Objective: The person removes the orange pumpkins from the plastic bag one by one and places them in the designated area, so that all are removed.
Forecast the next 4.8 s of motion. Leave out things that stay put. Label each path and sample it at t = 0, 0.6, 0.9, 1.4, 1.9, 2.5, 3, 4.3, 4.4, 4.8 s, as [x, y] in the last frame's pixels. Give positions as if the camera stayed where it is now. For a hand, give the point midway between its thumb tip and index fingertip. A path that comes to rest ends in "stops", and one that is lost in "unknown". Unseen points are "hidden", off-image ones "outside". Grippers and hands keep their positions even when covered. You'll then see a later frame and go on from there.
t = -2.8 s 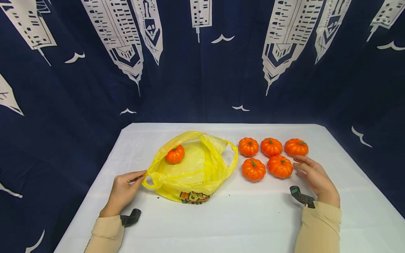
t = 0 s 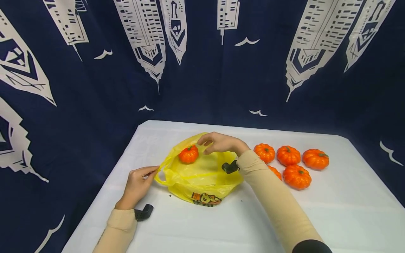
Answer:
small orange pumpkin: [189, 155] [189, 155] [189, 155] [189, 153] [188, 153] [188, 156] [188, 159] [188, 164] stops
right hand: [205, 150] [198, 150] [197, 149] [196, 151] [194, 152] [195, 154] [196, 158] stops

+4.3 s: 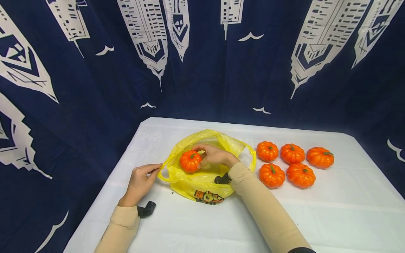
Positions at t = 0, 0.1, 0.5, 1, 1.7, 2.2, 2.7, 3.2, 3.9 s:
small orange pumpkin: [190, 162] [190, 162] [192, 161] [191, 158] [194, 157] [198, 157] [204, 161] [214, 164] [224, 164]
right hand: [199, 159] [198, 159] [199, 158] [200, 156] [203, 154] [208, 156] [215, 162] [225, 164] [236, 165]

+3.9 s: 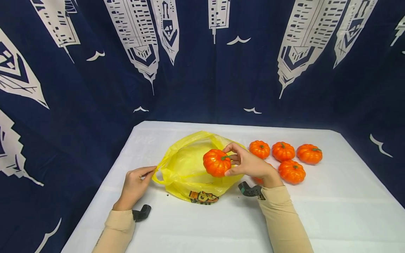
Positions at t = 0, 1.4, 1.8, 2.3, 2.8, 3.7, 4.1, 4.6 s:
small orange pumpkin: [217, 163] [234, 160] [238, 159] [246, 157] [251, 155] [268, 160] [277, 161] [292, 158]
right hand: [229, 163] [246, 160] [250, 159] [257, 157] [262, 155] [280, 158] [288, 159] [303, 157]

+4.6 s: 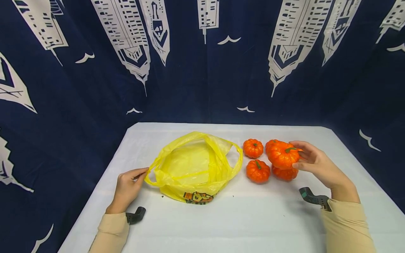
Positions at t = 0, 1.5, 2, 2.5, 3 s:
small orange pumpkin: [283, 155] [309, 163] [313, 167] [313, 169] [314, 171]
right hand: [294, 154] [320, 162] [323, 165] [322, 167] [324, 171]

